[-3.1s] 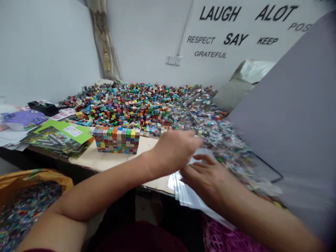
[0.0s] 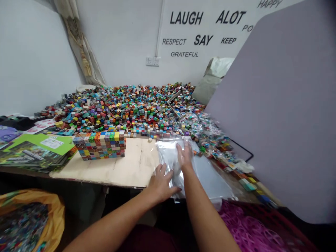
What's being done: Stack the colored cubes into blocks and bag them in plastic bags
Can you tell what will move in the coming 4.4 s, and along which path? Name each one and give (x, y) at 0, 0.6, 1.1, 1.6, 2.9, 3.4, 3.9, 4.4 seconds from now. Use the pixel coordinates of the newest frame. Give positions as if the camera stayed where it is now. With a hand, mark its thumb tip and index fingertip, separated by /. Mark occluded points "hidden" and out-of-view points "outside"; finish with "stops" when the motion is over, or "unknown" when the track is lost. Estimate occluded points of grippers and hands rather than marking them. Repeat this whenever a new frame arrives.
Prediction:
clear plastic bag: (173, 167) (165, 133) (158, 151) (146, 156) (165, 161) (166, 161) (163, 165) (170, 162)
left hand: (176, 187)/(173, 168) (188, 172)/(193, 155) (157, 178)/(164, 165) (145, 166)/(148, 152) (166, 195)/(171, 182) (167, 167)/(168, 155) (158, 150)/(149, 141) (170, 176)/(162, 155)
right hand: (177, 144)/(181, 140) (159, 140)/(153, 133) (150, 154)/(146, 153) (146, 152)/(146, 143) (160, 149)/(165, 142) (163, 150)/(168, 143) (166, 151)/(175, 144) (172, 146)/(179, 142)

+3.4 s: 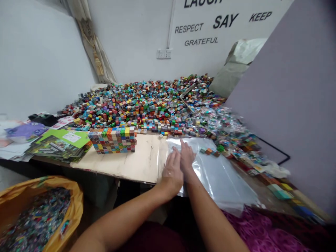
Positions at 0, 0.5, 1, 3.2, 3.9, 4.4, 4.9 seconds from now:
clear plastic bag: (177, 160) (175, 163) (182, 160) (170, 121) (187, 76) (147, 92) (138, 101)
left hand: (179, 166)/(180, 153) (170, 147)/(160, 138) (182, 175)/(174, 153) (140, 152)/(145, 154) (126, 121)/(127, 112) (110, 120)/(114, 114) (101, 122)/(104, 117)
right hand: (175, 148)/(181, 140) (178, 149)/(188, 142) (185, 143)/(193, 140) (159, 100)/(173, 71) (171, 147)/(161, 135) (149, 126)/(148, 123) (150, 129)/(153, 125)

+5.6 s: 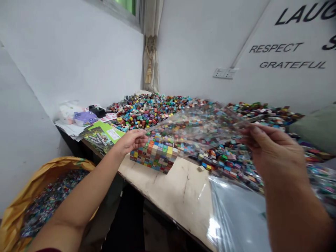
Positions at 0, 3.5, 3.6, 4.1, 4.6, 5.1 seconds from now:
clear plastic bag: (197, 126) (172, 124) (168, 124) (167, 128) (166, 127) (167, 124)
left hand: (145, 133)/(147, 132) (135, 139)/(136, 136) stops
right hand: (248, 127)/(250, 126) (218, 103)/(211, 107) (222, 107)/(211, 112) (175, 150)/(175, 152) (175, 152)/(173, 153) (177, 155)/(176, 157)

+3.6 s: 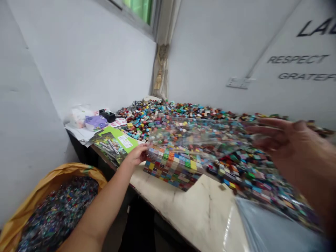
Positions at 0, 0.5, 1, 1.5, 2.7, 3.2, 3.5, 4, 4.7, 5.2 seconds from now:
clear plastic bag: (194, 137) (189, 140) (188, 139) (188, 135) (184, 137) (186, 135) (184, 137) (185, 141) (179, 141) (183, 155)
left hand: (151, 148)/(151, 146) (152, 147)/(152, 144) (152, 147)/(152, 144) (151, 149)/(151, 145) (150, 152)/(145, 150) (151, 156)/(149, 147) (153, 161)/(154, 148) (146, 160)/(149, 157) (143, 161)/(145, 160) (142, 161)/(144, 162)
right hand: (274, 124)/(253, 127) (202, 168)/(198, 168) (201, 169)/(196, 169) (202, 172)/(198, 173) (199, 176)/(196, 176) (205, 168)/(201, 159) (192, 175)/(192, 161) (195, 179)/(200, 169) (201, 182)/(200, 185) (196, 187)/(197, 191)

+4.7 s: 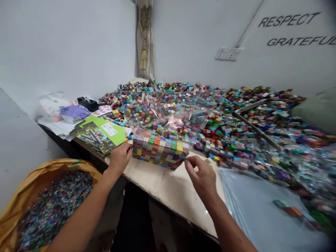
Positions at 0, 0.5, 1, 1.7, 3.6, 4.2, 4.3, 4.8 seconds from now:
clear plastic bag: (165, 122) (170, 137) (167, 129) (169, 127) (170, 129) (171, 125) (168, 125) (164, 126)
left hand: (130, 148)/(133, 147) (130, 148)/(132, 149) (131, 148)/(134, 148) (130, 150)/(133, 151) (137, 140)/(137, 142) (134, 145)/(137, 145) (133, 143)/(138, 141) (136, 152)/(139, 142)
right hand: (187, 161)/(186, 163) (183, 166)/(184, 169) (183, 155)/(185, 144) (183, 154)/(184, 144) (182, 155)/(179, 154) (182, 158)/(180, 158) (182, 158)/(180, 156) (176, 161)/(176, 150)

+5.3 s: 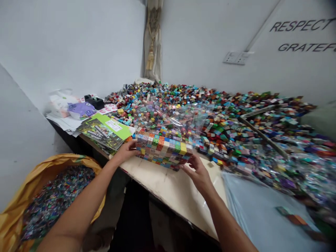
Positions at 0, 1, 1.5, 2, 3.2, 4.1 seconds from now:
clear plastic bag: (169, 128) (168, 141) (169, 143) (171, 145) (174, 134) (180, 120)
block of stacked colored cubes: (163, 149) (165, 153) (166, 152) (167, 150) (169, 146) (172, 142)
left hand: (141, 153)/(142, 143) (134, 153)/(136, 154) unknown
right hand: (182, 164)/(185, 155) (183, 170)/(184, 172) unknown

